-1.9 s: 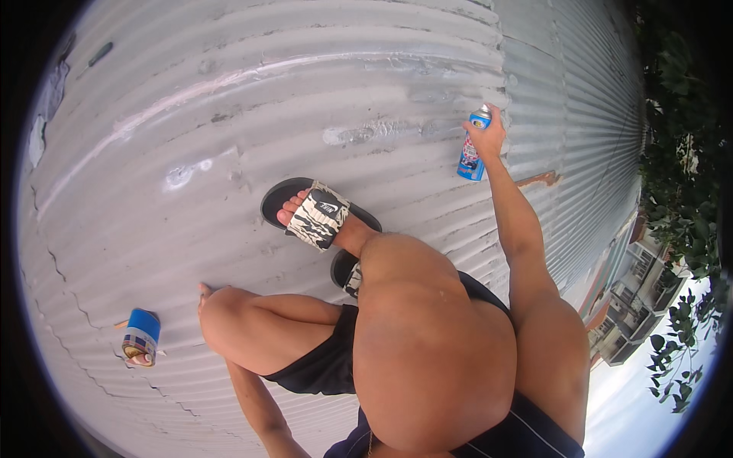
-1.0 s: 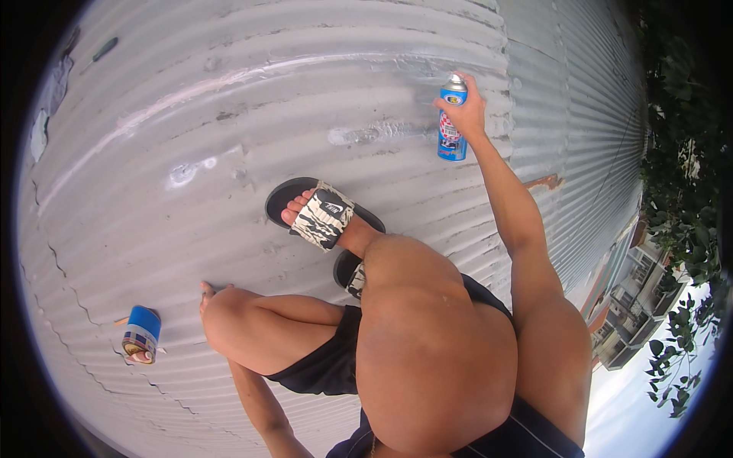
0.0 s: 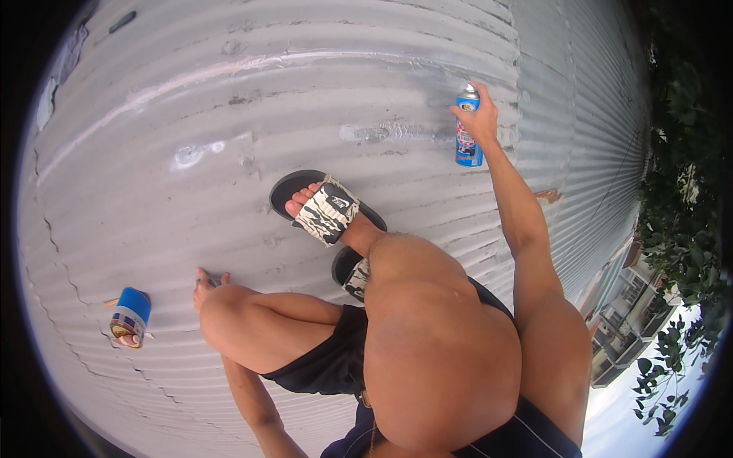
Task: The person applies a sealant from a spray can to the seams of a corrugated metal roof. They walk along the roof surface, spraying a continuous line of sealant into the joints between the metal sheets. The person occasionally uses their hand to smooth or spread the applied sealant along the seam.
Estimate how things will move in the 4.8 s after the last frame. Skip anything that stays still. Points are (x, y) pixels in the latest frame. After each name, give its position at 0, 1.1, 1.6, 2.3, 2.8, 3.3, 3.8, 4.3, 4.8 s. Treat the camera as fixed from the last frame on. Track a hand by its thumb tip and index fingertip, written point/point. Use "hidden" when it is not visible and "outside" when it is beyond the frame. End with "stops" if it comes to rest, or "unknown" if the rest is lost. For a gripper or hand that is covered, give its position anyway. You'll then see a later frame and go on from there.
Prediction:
blue spray can: (468, 128) (326, 101) (718, 253) hidden hidden hidden hidden hidden hidden
gray spray can cap: (213, 281) hidden (364, 457) outside outside outside outside outside outside
left hand: (223, 279)/(199, 273) (244, 273)/(228, 264) outside/(328, 442) outside outside outside outside outside outside
right hand: (456, 109)/(471, 84) (298, 90)/(281, 11) unknown

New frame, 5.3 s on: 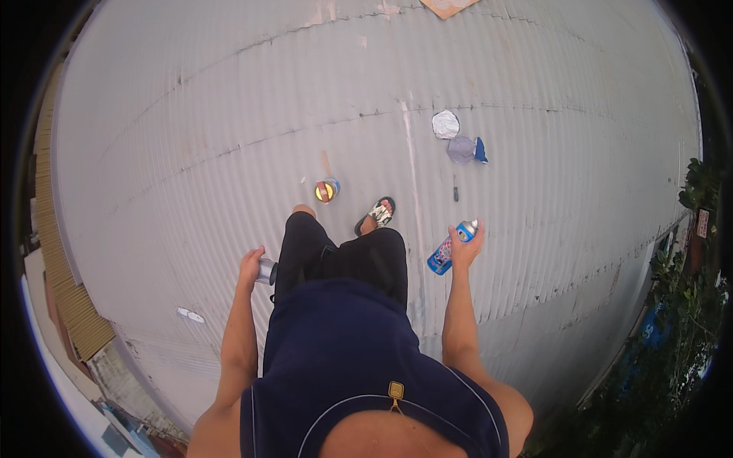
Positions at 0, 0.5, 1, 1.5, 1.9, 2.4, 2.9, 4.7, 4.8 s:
blue spray can: (451, 248) (428, 211) (378, 86) (371, 58) (371, 55) (361, 25) (354, 23) (329, 9) (325, 18)
gray spray can cap: (266, 271) (260, 240) (352, 118) (344, 105) (338, 96) (330, 85) (302, 43) (299, 18) (299, 17)
left hand: (261, 248)/(265, 255) (256, 218)/(257, 226) (362, 104)/(357, 109) (360, 80)/(355, 86) (359, 79)/(353, 87) (330, 75)/(330, 83) (300, 35)/(303, 40) (302, 10)/(304, 18) (302, 10)/(304, 18)
right hand: (453, 229)/(480, 219) (425, 195)/(442, 179) (374, 78)/(382, 64) (367, 52)/(374, 40) (366, 50)/(373, 39) (357, 22)/(366, 9) (348, 21)/(354, 10) (324, 7)/outside (321, 14)/(327, 5)

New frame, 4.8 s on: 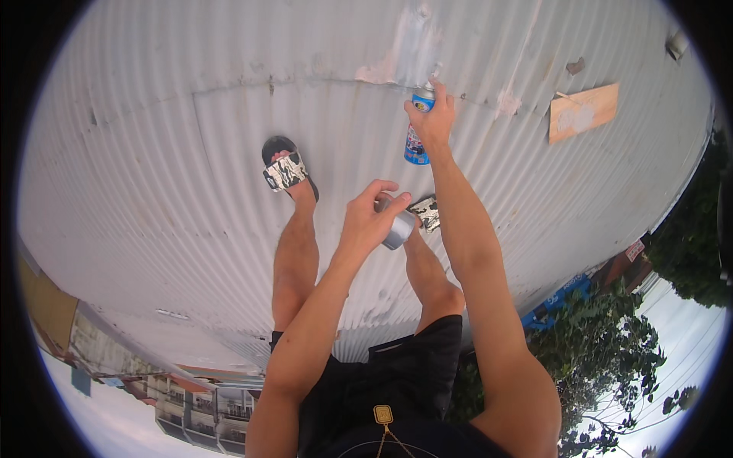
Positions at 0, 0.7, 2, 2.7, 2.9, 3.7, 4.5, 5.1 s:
blue spray can: (419, 126) (409, 105) (454, 149) (462, 148) (500, 156) (485, 166) (511, 114) (510, 113)
gray spray can cap: (396, 226) (385, 221) (356, 196) (377, 205) (378, 207) (388, 213) (397, 213) (392, 209)
left hand: (407, 198)/(396, 191) (391, 190)/(382, 184) (341, 166)/(343, 162) (374, 176)/(369, 173) (377, 180)/(372, 175) (390, 186)/(383, 180) (399, 185)/(391, 179) (393, 181)/(387, 176)
right hand: (413, 100)/(434, 76) (395, 90)/(418, 64) (453, 126)/(480, 113) (467, 126)/(492, 119) (506, 137)/(533, 135) (490, 147)/(514, 146) (513, 94)/(538, 87) (511, 97)/(536, 89)

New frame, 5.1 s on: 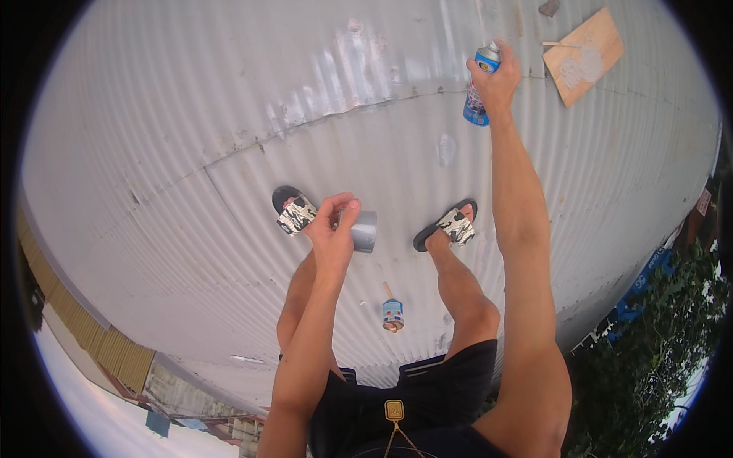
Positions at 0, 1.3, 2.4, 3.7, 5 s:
blue spray can: (481, 86) (410, 113) (524, 221) (513, 155) (524, 149)
gray spray can cap: (362, 231) (352, 230) (401, 281) (558, 232) (478, 214)
left hand: (352, 203)/(351, 200) (341, 202)/(340, 197) (403, 256)/(391, 252) (558, 254)/(561, 227) (511, 226)/(523, 208)
right hand: (473, 68)/(495, 46) (393, 92)/(407, 64) (512, 204)/(535, 179) (507, 143)/(527, 130) (520, 138)/(540, 126)

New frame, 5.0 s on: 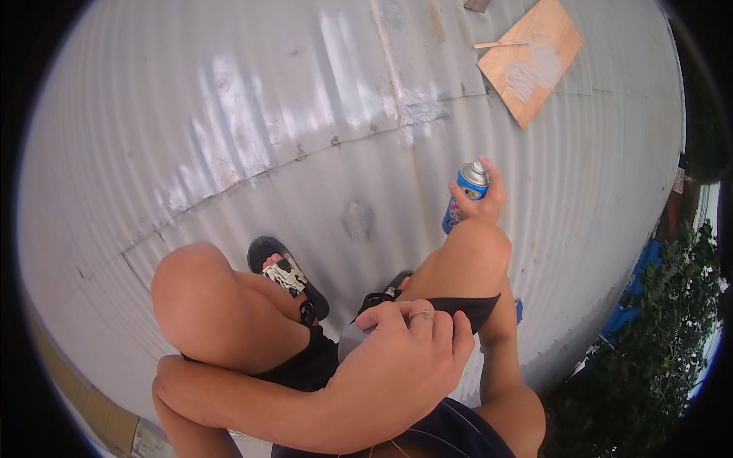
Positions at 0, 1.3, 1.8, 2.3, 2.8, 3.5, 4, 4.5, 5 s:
blue spray can: (465, 198) (457, 153) (436, 45) (442, 98) (540, 265) hidden hidden hidden hidden
gray spray can cap: (357, 343) (362, 341) (357, 336) (345, 339) (288, 374) hidden hidden hidden hidden
left hand: (420, 356)/(444, 321) (414, 358)/(441, 315) (402, 357)/(440, 312) (415, 364)/(433, 313) (290, 347)/(269, 298) unknown
right hand: (458, 183)/(484, 160) (440, 136)/(458, 104) (417, 22)/outside (424, 80)/(438, 46) (519, 236)/(558, 173) unknown

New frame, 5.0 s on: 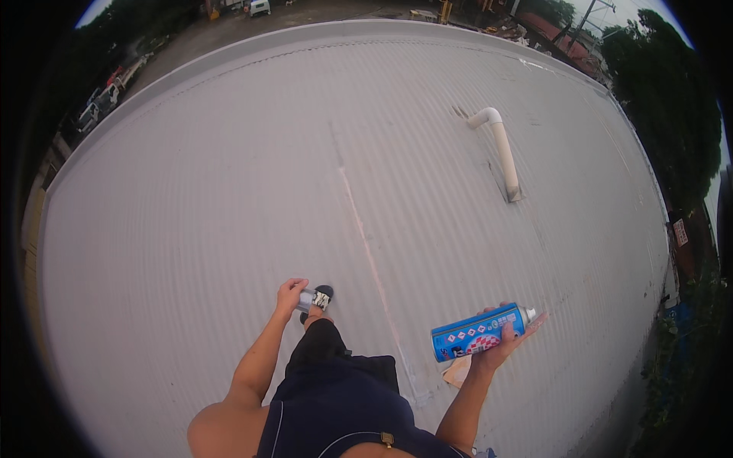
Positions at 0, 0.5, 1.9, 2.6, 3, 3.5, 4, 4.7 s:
blue spray can: (481, 332) (510, 362) (492, 391) hidden hidden hidden hidden hidden
gray spray can cap: (305, 300) (320, 330) (320, 329) (526, 445) (537, 401) (470, 452) (468, 454) (527, 428)
left hand: (304, 280)/(302, 280) (324, 312)/(320, 312) (314, 307)/(324, 310) (507, 344)/outside (511, 326)/(563, 426) (448, 376)/outside (446, 375)/outside (521, 339)/(556, 426)
right hand: (521, 325)/(538, 314) (553, 365)/(565, 338) (528, 384)/(558, 367) (470, 394)/(504, 397) (471, 394)/(506, 397) (440, 394)/(463, 396) (453, 397)/(484, 400) (453, 401)/(476, 407)

